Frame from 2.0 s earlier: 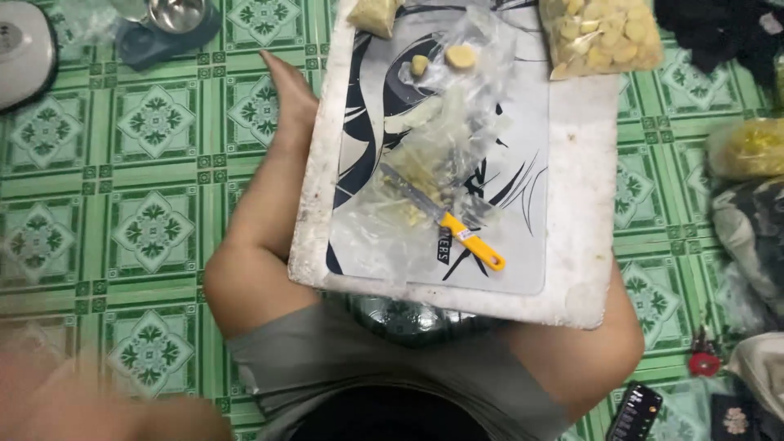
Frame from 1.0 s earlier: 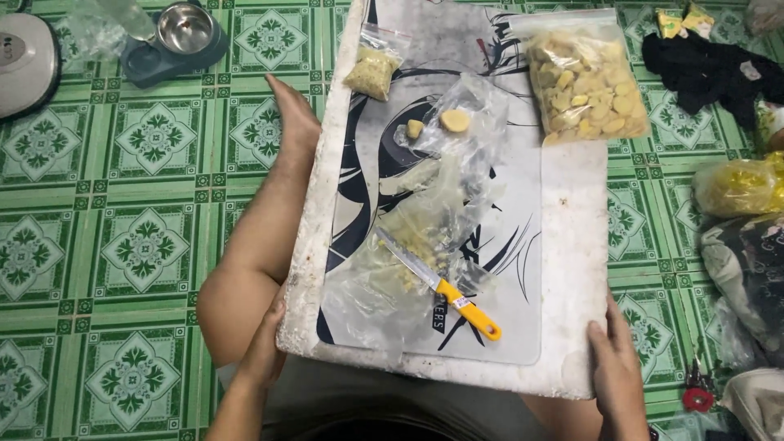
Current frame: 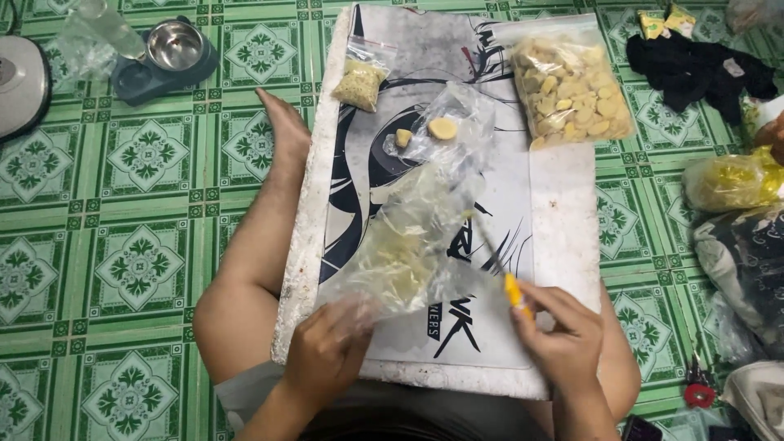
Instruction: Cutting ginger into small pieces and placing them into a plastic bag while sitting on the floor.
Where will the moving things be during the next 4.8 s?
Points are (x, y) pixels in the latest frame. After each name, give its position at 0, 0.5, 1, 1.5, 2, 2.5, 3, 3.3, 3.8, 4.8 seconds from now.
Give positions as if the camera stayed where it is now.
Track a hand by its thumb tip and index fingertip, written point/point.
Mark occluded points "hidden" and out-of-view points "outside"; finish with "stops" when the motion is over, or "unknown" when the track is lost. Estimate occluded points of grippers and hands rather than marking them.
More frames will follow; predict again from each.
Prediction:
knife with orange handle: (502, 272) (484, 288) (467, 287) (474, 297) (474, 297) (474, 297) (474, 297) (474, 297) (474, 297) (480, 292)
left hand: (252, 91)/(267, 93) (253, 88)/(267, 90) (251, 92)/(273, 96) (248, 93)/(273, 100) (251, 103)/(273, 106) (286, 243)/(313, 209) (259, 95)/(268, 93) (292, 166)/(344, 127) (251, 152)/(331, 78) (371, 347)/(365, 333)
right hand: (512, 314)/(520, 282) (499, 320)/(507, 295) (465, 325)/(475, 296) (347, 339)/(349, 327) (329, 340)/(324, 336) (321, 305)/(311, 295) (332, 299)/(320, 294) (334, 290)/(320, 280) (322, 295)/(317, 292) (498, 320)/(514, 286)

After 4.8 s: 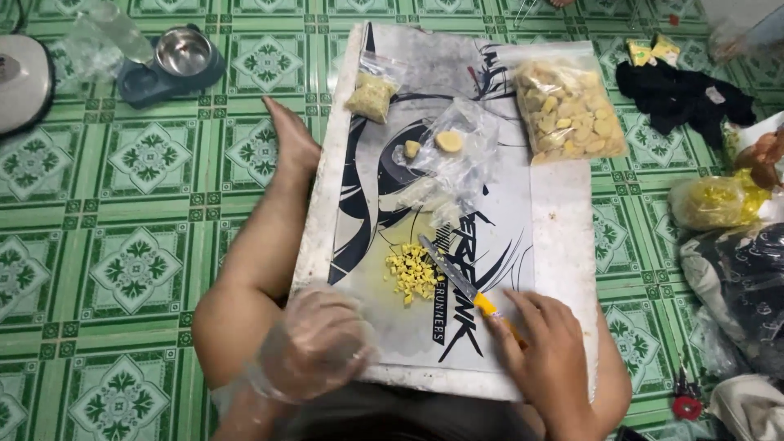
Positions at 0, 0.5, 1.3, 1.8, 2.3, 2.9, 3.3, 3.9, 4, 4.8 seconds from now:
knife with orange handle: (475, 295) (486, 303) (445, 311) (446, 313) (437, 321) (458, 325) (436, 312) (438, 326) (447, 336) (453, 309)
left hand: (369, 348)/(364, 334) (407, 317)/(396, 314) (406, 317)/(403, 303) (409, 316)/(404, 302) (409, 309)/(400, 306) (406, 299)/(401, 294) (402, 302)/(399, 297) (399, 293)/(395, 290) (397, 294)/(393, 290) (392, 297)/(390, 287)
right hand: (492, 324)/(507, 291) (508, 331)/(514, 311) (477, 345)/(466, 307) (475, 355)/(463, 314) (470, 369)/(450, 321) (478, 368)/(471, 322) (454, 357)/(446, 307) (467, 377)/(449, 328) (472, 386)/(460, 335) (470, 346)/(466, 303)

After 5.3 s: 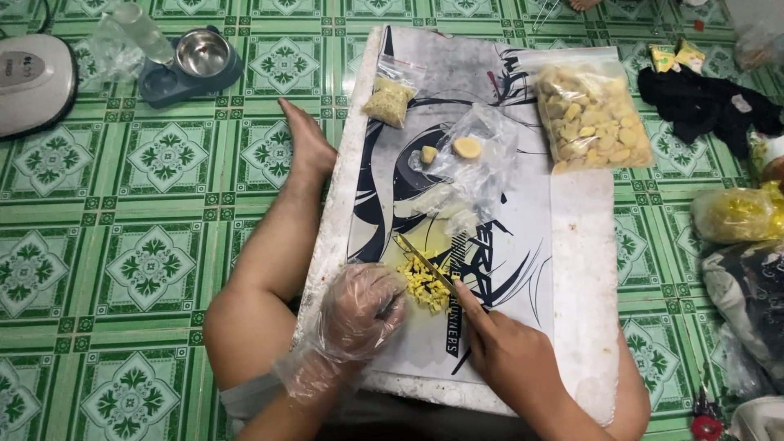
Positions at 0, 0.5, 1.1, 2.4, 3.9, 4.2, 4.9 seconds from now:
knife with orange handle: (450, 285) (447, 283) (480, 311) (479, 300) (472, 322) (477, 318) (482, 294)
left hand: (403, 302)/(404, 284) (401, 283)/(403, 260) (403, 296)/(416, 245) (404, 312)/(424, 270) (409, 309)/(392, 268) (401, 334)/(409, 281) (410, 326)/(381, 339)
right hand: (473, 324)/(461, 278) (468, 321)/(457, 276) (513, 348)/(491, 309) (509, 316)/(487, 296) (488, 341)/(482, 315) (495, 337)/(488, 313) (502, 316)/(492, 288)

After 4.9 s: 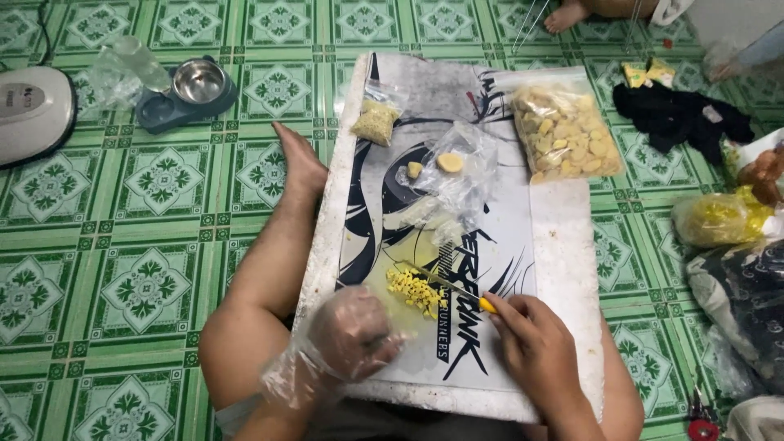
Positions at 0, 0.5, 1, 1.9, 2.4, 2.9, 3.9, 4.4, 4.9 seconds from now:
knife with orange handle: (477, 300) (424, 238) (415, 223) (437, 247) (419, 255) (420, 328) (474, 335) (451, 342) (442, 333)
left hand: (405, 334)/(378, 348) (346, 328)/(332, 305) (264, 121)/(284, 127) (256, 148)/(287, 133) (254, 130)/(282, 128) (263, 119)/(286, 127) stops
right hand: (497, 321)/(486, 295) (445, 244)/(433, 232) (436, 227)/(422, 217) (457, 246)/(440, 236) (440, 248)/(423, 241) (449, 342)/(434, 318) (494, 361)/(495, 337) (460, 365)/(464, 336) (453, 371)/(456, 327)

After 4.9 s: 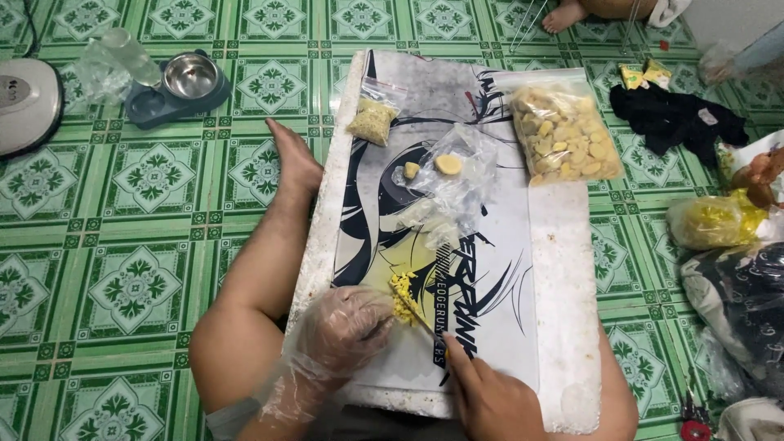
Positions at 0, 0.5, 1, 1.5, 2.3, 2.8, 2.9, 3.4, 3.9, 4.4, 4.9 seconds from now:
knife with orange handle: (439, 338) (442, 326) (445, 325) (436, 325) (411, 333) (410, 338) (409, 339) (409, 339) (407, 344) (412, 335) (414, 325)
right hand: (449, 377)/(452, 332) (455, 359)/(458, 321) (463, 362)/(459, 314) (450, 373)/(448, 317) (429, 366)/(421, 322) (429, 377)/(422, 331) (426, 379)/(421, 333) (424, 382)/(421, 335) (417, 390)/(418, 336) (432, 382)/(421, 331) (427, 364)/(426, 320)

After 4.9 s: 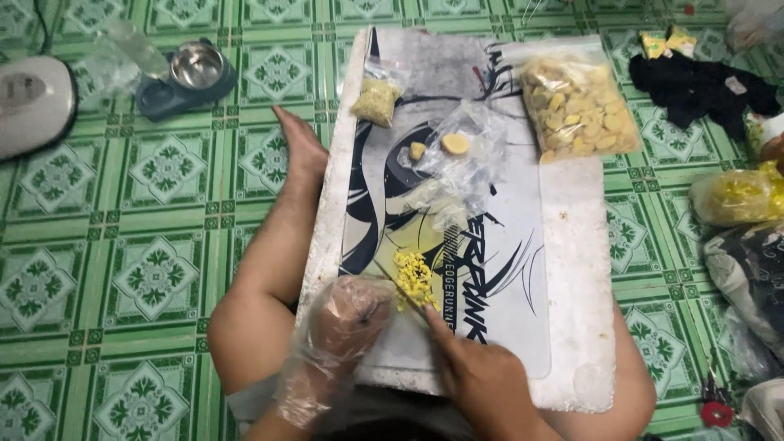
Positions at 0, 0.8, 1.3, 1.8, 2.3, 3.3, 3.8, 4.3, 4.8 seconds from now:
knife with orange handle: (423, 311) (462, 331) (508, 322) (461, 280) (456, 282) (446, 316) (425, 308) (418, 312) (416, 315)
right hand: (436, 349)/(434, 305) (486, 360)/(475, 323) (540, 337)/(522, 314) (483, 284)/(473, 271) (473, 284)/(469, 271) (456, 347)/(459, 306) (445, 360)/(434, 300) (431, 361)/(426, 309) (436, 359)/(428, 309)

